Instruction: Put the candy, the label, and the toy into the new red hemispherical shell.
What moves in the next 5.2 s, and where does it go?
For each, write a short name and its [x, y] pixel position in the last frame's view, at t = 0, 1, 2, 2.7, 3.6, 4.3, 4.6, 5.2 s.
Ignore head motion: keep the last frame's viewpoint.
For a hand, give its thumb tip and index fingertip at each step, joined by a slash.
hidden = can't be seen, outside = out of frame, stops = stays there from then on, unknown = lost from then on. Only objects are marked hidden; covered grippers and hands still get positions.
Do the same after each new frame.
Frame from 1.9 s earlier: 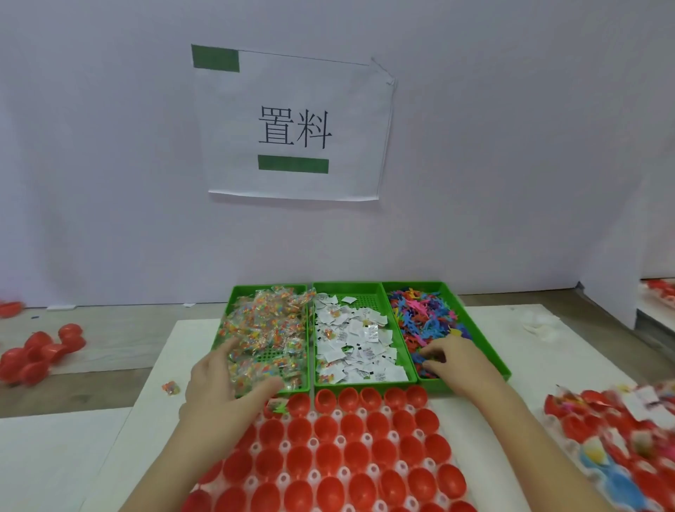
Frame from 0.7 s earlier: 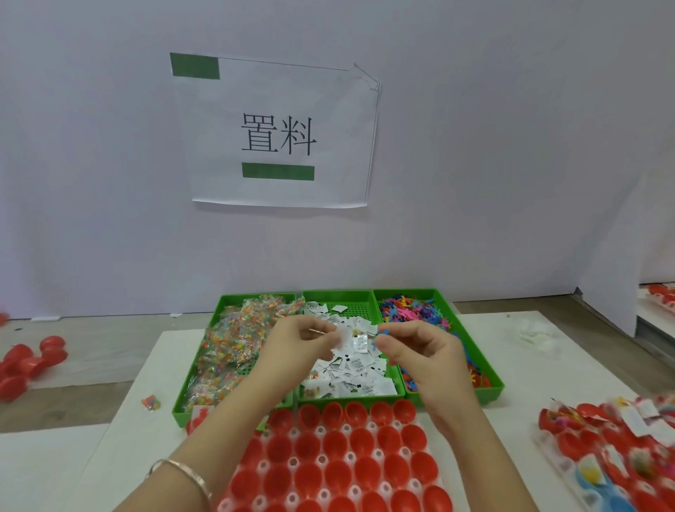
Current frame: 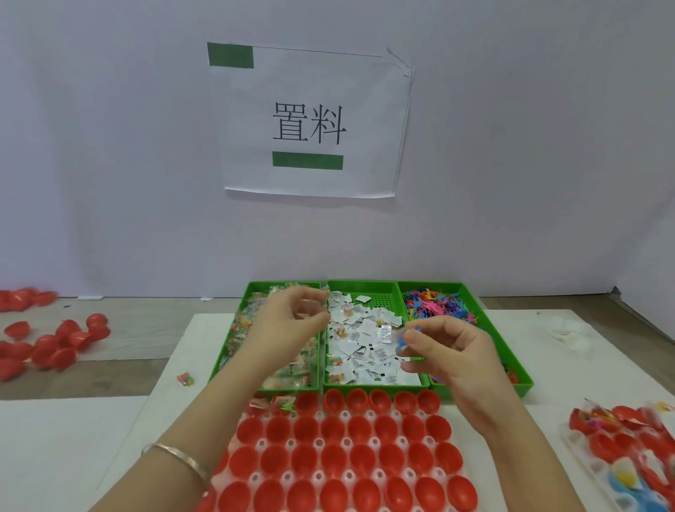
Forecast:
blue plastic toy: [402, 339] [389, 345] [310, 381] hidden [306, 398] hidden hidden hidden
white paper label: [400, 337] [378, 341] [300, 386] [299, 406] [310, 394] hidden hidden hidden
clear candy packet: [323, 303] [350, 339] hidden hidden hidden hidden hidden hidden
left hand: [328, 312]/[329, 300] [354, 332]/[348, 335] [329, 502]/[318, 468] [343, 493]/[327, 422] [341, 503]/[329, 409] [371, 359]/[379, 340] [384, 359]/[391, 349] [377, 343]/[376, 346]
right hand: [408, 337]/[402, 330] [393, 348]/[386, 335] [302, 390]/[302, 385] [307, 395]/[298, 396] [306, 403]/[294, 369] [440, 365]/[443, 355] [449, 360]/[445, 354] [446, 329]/[445, 329]

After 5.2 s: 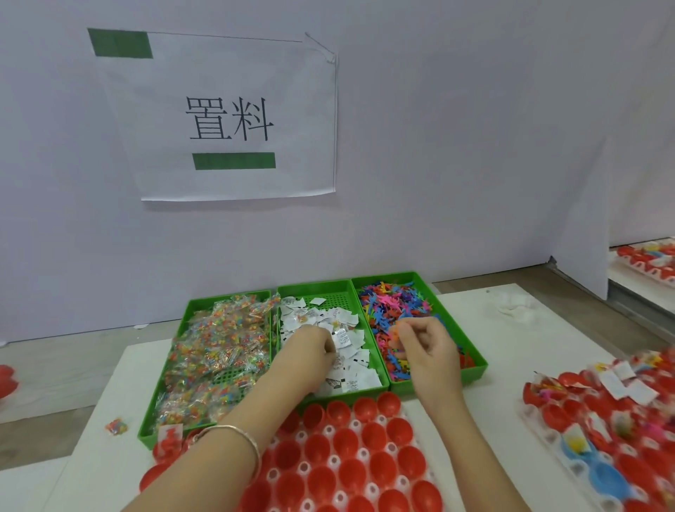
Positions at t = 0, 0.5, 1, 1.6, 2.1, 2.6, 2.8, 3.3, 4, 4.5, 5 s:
orange plastic toy: [394, 339] [366, 338] [364, 339] [340, 351] [353, 329] [317, 351] [316, 351] [300, 388] [294, 419] [287, 419] [291, 424]
white paper label: [339, 340] [357, 344] [360, 343] [326, 343] [350, 329] [319, 356] [319, 356] [299, 383] [292, 417] stops
clear candy packet: hidden hidden hidden hidden [251, 352] [312, 360] [313, 362] hidden hidden hidden hidden
left hand: [334, 347]/[333, 350] [363, 329]/[377, 333] [361, 348]/[363, 332] [331, 345]/[333, 322] [257, 355]/[247, 358] [318, 357]/[331, 364] [321, 354]/[332, 363] [276, 426]/[285, 406] [322, 510]/[311, 438] outside/[314, 435] outside/[319, 437]
right hand: [400, 324]/[398, 325] [371, 333]/[362, 328] [364, 337]/[367, 329] [343, 354]/[340, 350] [360, 336]/[355, 328] [327, 354]/[324, 339] [324, 349]/[323, 331] [298, 390]/[302, 380] [286, 415]/[283, 409] [272, 419]/[271, 410] [285, 420]/[267, 400]

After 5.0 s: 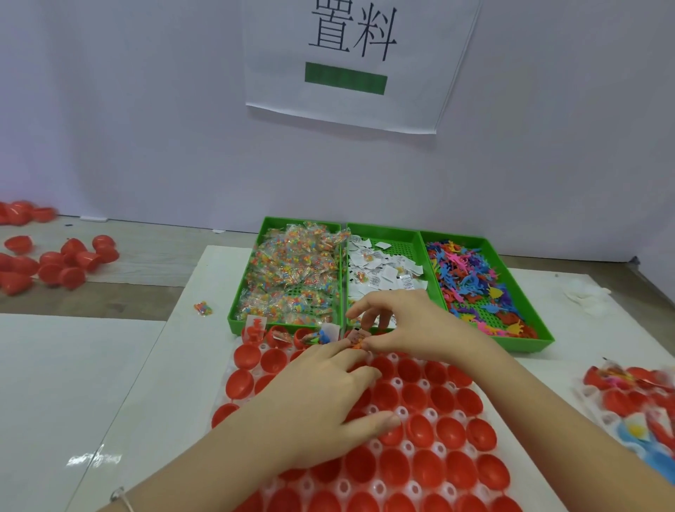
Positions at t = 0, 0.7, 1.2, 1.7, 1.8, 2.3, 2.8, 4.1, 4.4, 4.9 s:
yellow plastic toy: hidden hidden hidden hidden hidden [502, 270] [449, 282] [465, 270] [452, 275] [448, 271]
white paper label: hidden hidden hidden hidden hidden [396, 282] [444, 274] [454, 271] [445, 274] [438, 270]
clear candy packet: hidden hidden hidden hidden hidden hidden hidden hidden [334, 245] [331, 261]
left hand: [400, 416]/[389, 359] [365, 282]/[370, 274] [401, 287]/[406, 282] [397, 290]/[395, 293] [395, 293]/[397, 290] [391, 292]/[393, 292] [442, 269]/[453, 270] [304, 263]/[303, 263] [331, 243]/[337, 247] [331, 250]/[335, 247]
right hand: [358, 338]/[343, 317] [452, 308]/[457, 292] [490, 298]/[488, 289] [465, 310]/[469, 325] [468, 309]/[470, 318] [503, 274]/[507, 270] [451, 277]/[448, 279] [464, 277]/[459, 261] [448, 284]/[443, 274] [446, 280]/[439, 272]

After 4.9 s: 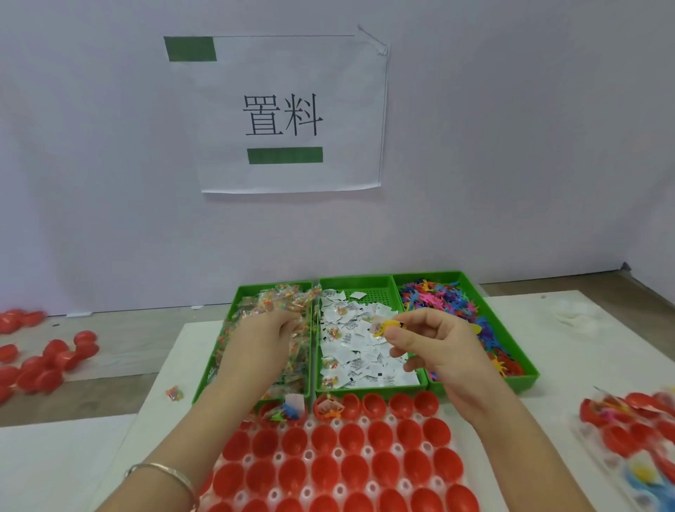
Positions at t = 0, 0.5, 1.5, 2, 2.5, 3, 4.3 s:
yellow plastic toy: [390, 326] [374, 330] [355, 383] [354, 395] [347, 400] stops
white paper label: [382, 325] [362, 328] [349, 390] hidden hidden hidden hidden
clear candy packet: [294, 325] [356, 330] hidden hidden hidden hidden hidden
left hand: [291, 314]/[298, 310] [349, 319]/[357, 313] [376, 473]/[373, 407] [375, 483]/[374, 416] [379, 490]/[377, 418] [371, 498]/[369, 449] [451, 339]/[437, 331]
right hand: [387, 337]/[388, 326] [373, 341]/[374, 323] [349, 391]/[351, 377] [350, 396]/[341, 393] [347, 408]/[339, 394] [349, 409]/[339, 365] [481, 344]/[490, 342]

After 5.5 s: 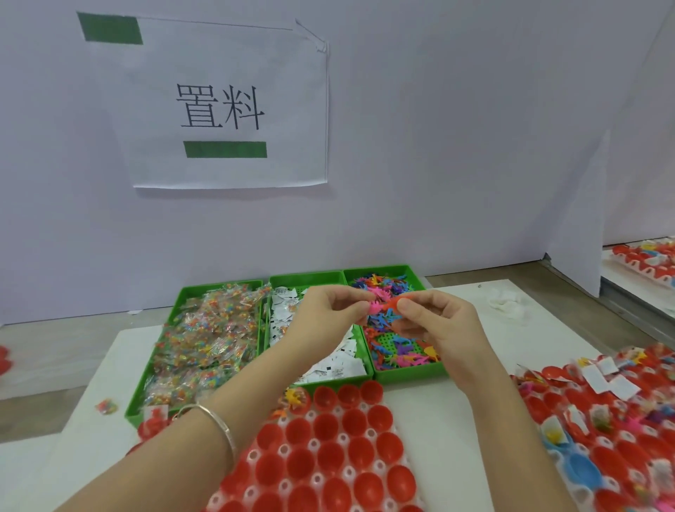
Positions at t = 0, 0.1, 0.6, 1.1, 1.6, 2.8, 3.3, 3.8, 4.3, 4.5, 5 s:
red plastic toy: [392, 303] [398, 307] [421, 292] [408, 299] [358, 312] [368, 304] [342, 316] [342, 326] [364, 305] [361, 307] [335, 311]
pink plastic toy: [377, 307] [345, 312] hidden hidden hidden hidden hidden hidden hidden hidden hidden
white paper label: hidden hidden hidden hidden hidden hidden [339, 320] [341, 333] [370, 303] [368, 305] [341, 307]
clear candy packet: hidden hidden hidden hidden hidden hidden hidden hidden hidden [248, 307] [274, 304]
left hand: [370, 302]/[378, 298] [350, 307]/[349, 304] [323, 319]/[337, 301] [323, 315]/[320, 323] [312, 301]/[320, 300] [287, 326]/[287, 335] [329, 315]/[339, 312] [338, 324]/[346, 312] [254, 322]/[245, 319] [247, 322]/[242, 324] [276, 310]/[279, 290]
right hand: [399, 303]/[396, 299] [400, 303]/[401, 300] [424, 289]/[426, 286] [411, 293]/[414, 282] [363, 309]/[362, 305] [375, 302]/[378, 296] [350, 313]/[349, 308] [342, 325]/[342, 309] [369, 306]/[368, 299] [366, 308]/[363, 299] [342, 315]/[335, 307]

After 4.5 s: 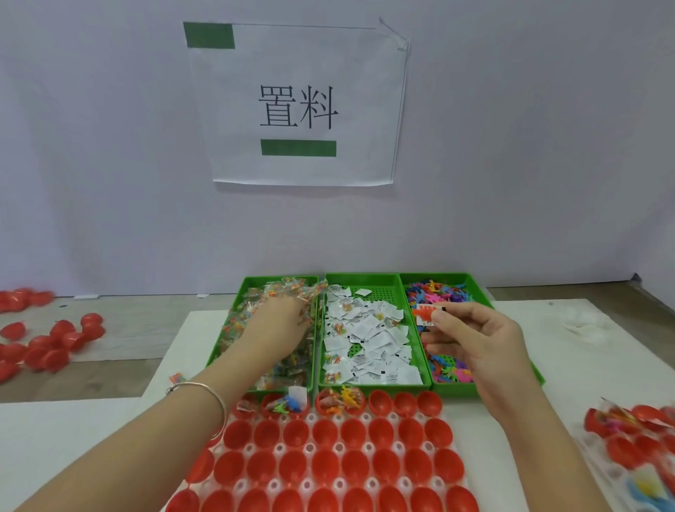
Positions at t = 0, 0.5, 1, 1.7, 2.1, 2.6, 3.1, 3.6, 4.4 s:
red plastic toy: [424, 314] [400, 316] [381, 321] [383, 391] [382, 393] [381, 395] [379, 398] stops
white paper label: [431, 312] [406, 313] [386, 327] [388, 385] [385, 387] [383, 389] [383, 394] stops
clear candy packet: [306, 302] [340, 302] [368, 327] hidden hidden hidden hidden hidden hidden
left hand: [304, 317]/[300, 318] [340, 309]/[346, 289] [376, 334]/[377, 290] [402, 483]/[410, 423] [398, 475]/[408, 428] [398, 475]/[411, 428] [411, 377]/[430, 373] [430, 331]/[424, 324] [410, 316]/[412, 323]
right hand: [434, 316]/[431, 306] [412, 321]/[404, 312] [394, 328]/[385, 321] [383, 385]/[377, 379] [383, 396]/[366, 396] [368, 396]/[360, 356] [466, 370]/[478, 352] [456, 353]/[459, 335] [460, 320]/[468, 308]

